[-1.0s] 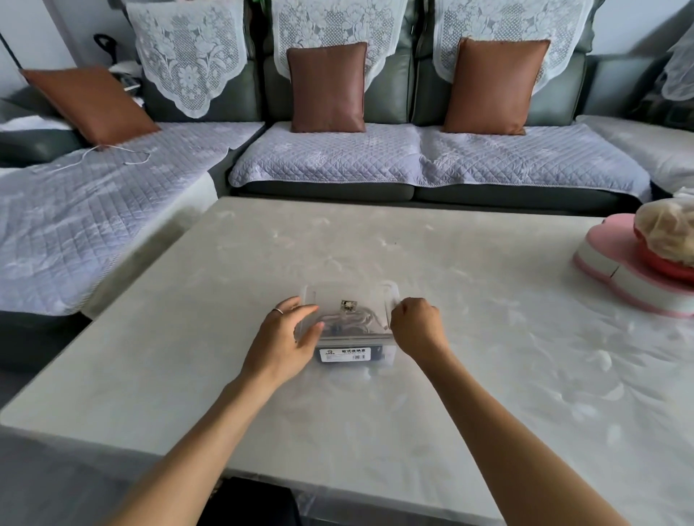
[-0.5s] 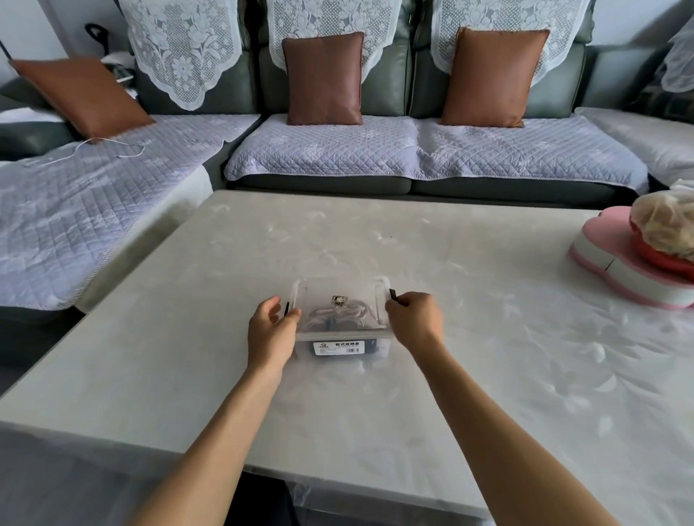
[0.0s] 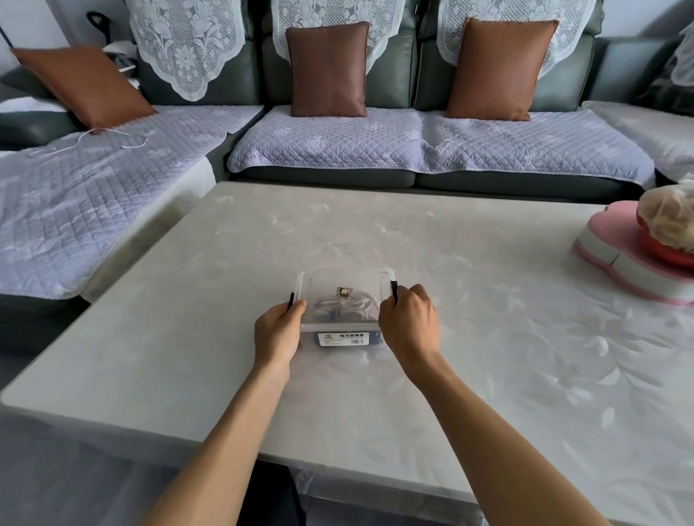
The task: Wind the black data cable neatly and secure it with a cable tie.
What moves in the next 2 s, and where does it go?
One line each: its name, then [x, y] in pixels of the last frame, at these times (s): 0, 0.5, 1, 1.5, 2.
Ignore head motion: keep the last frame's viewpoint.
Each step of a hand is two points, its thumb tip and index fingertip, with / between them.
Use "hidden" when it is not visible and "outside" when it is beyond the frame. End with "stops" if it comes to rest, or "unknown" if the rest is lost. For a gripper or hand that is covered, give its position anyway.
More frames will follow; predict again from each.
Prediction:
clear plastic storage box with black latches: [343, 307] [344, 307] [365, 301] [617, 317] [626, 306]
left hand: [301, 302]/[301, 311] [299, 302]/[296, 294] [331, 319]/[318, 284] [568, 316]/[551, 283] [586, 311]/[563, 285]
right hand: [398, 297]/[397, 308] [397, 299]/[396, 308] [396, 313]/[402, 287] [656, 345]/[682, 331] [657, 327]/[678, 304]

